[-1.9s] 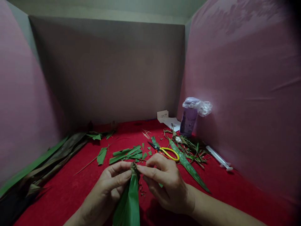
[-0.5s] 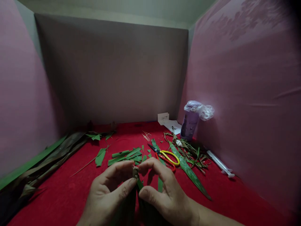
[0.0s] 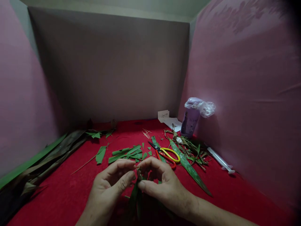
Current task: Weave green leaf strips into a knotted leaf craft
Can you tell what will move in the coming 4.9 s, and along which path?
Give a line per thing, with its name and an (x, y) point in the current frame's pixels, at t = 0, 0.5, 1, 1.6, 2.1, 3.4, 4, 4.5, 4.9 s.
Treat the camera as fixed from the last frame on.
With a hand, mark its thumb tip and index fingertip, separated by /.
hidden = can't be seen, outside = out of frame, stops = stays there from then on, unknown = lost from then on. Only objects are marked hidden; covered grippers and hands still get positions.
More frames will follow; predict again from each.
knotted green leaf craft: (137, 194) (139, 198) (140, 198) (141, 195) (143, 193) (142, 193) (128, 178) (118, 170) (118, 170)
left hand: (135, 173)/(135, 167) (136, 174)/(135, 179) (137, 174)/(136, 178) (139, 176)/(137, 180) (139, 176)/(138, 182) (146, 178)/(146, 173) (125, 160)/(122, 155) (113, 153)/(110, 150) (113, 154)/(111, 151)
right hand: (141, 186)/(138, 173) (138, 183)/(139, 178) (138, 179)/(140, 178) (144, 172)/(142, 169) (146, 167)/(148, 176) (146, 167)/(146, 174) (147, 190)/(146, 190) (142, 187)/(144, 197) (146, 182)/(146, 188)

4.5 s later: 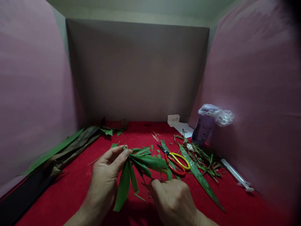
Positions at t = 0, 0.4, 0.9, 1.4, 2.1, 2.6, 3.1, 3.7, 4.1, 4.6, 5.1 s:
knotted green leaf craft: (132, 166) (133, 166) (133, 167) (133, 168) (132, 167) (132, 165) (129, 162) (135, 171) (142, 178) (146, 175) (155, 166)
left hand: (129, 151)/(125, 147) (129, 151)/(126, 148) (131, 154)/(127, 149) (132, 155)/(128, 150) (133, 155)/(128, 149) (127, 153)/(126, 146) (128, 156)/(130, 152) (135, 159)/(137, 154) (143, 165)/(139, 159) (147, 162)/(146, 159) (149, 165)/(145, 160)
right hand: (153, 187)/(154, 196) (156, 183)/(155, 188) (158, 186)/(157, 196) unknown

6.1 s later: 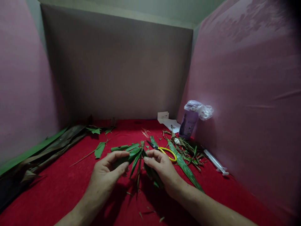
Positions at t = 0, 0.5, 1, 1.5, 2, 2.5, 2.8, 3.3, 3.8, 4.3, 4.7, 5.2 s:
knotted green leaf craft: (140, 159) (140, 157) (140, 167) (139, 174) (137, 180) (137, 181) (136, 182) (136, 180) (139, 174) (139, 174) (139, 174) (138, 171)
left hand: (130, 162)/(129, 155) (128, 159)/(127, 152) (136, 163)/(136, 160) (136, 167)/(130, 169) (135, 166)/(135, 171) (137, 173)/(131, 177) (135, 172)/(129, 176) (137, 169)/(129, 175) (136, 173)/(131, 178) (135, 173)/(126, 176) (133, 174)/(127, 171) (131, 166)/(130, 157)
right hand: (143, 159)/(145, 159) (143, 158)/(143, 159) (142, 160)/(142, 160) (139, 164)/(144, 167) (137, 169)/(142, 171) (137, 172)/(141, 171) (136, 173)/(141, 173) (136, 173)/(141, 174) (140, 165)/(142, 167) (140, 167)/(143, 168) (139, 167)/(143, 169) (141, 158)/(142, 169)

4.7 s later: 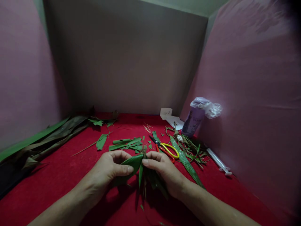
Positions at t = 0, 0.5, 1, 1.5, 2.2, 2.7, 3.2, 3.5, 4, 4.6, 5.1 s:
knotted green leaf craft: (142, 168) (141, 165) (140, 166) (141, 163) (139, 167) (138, 167) (140, 161) (140, 162) (139, 162) stops
left hand: (136, 168)/(130, 164) (134, 159)/(134, 151) (135, 161)/(137, 154) (141, 152)/(137, 142) (141, 162)/(138, 162) (142, 162)/(143, 157) (131, 138)/(136, 150) (140, 158)/(137, 158) (140, 157)/(138, 158) (141, 156)/(138, 161) (141, 155)/(138, 161)
right hand: (143, 162)/(146, 164) (145, 153)/(145, 163) (142, 146)/(140, 156) (146, 162)/(151, 160) (145, 163)/(151, 161) (144, 163)/(149, 162) (145, 157)/(151, 158) (145, 156)/(150, 158) (144, 158)/(150, 159) (143, 160)/(148, 161) (143, 160)/(149, 162)

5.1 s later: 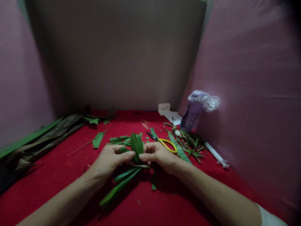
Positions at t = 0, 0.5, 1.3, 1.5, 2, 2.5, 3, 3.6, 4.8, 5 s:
left hand: (137, 153)/(134, 158) (136, 154)/(133, 157) (133, 153)/(130, 154) (130, 155)/(132, 148) (126, 149)/(130, 146) (130, 153)/(124, 151) (135, 157)/(128, 155) (136, 156)/(133, 156) (140, 153)/(137, 150) (138, 152)/(134, 143)

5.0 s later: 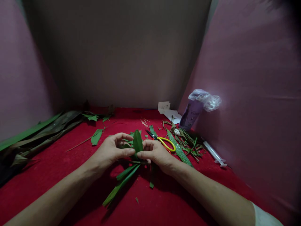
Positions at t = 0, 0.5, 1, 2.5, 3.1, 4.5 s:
left hand: (137, 150)/(133, 141) (139, 150)/(133, 149) (134, 150)/(127, 151) (135, 154)/(129, 157) (134, 152)/(129, 154) (134, 153)/(133, 153)
right hand: (137, 156)/(141, 153) (136, 157)/(139, 156) (137, 153)/(138, 152) (137, 154)/(141, 156) (138, 145)/(142, 153) (137, 154)/(140, 153)

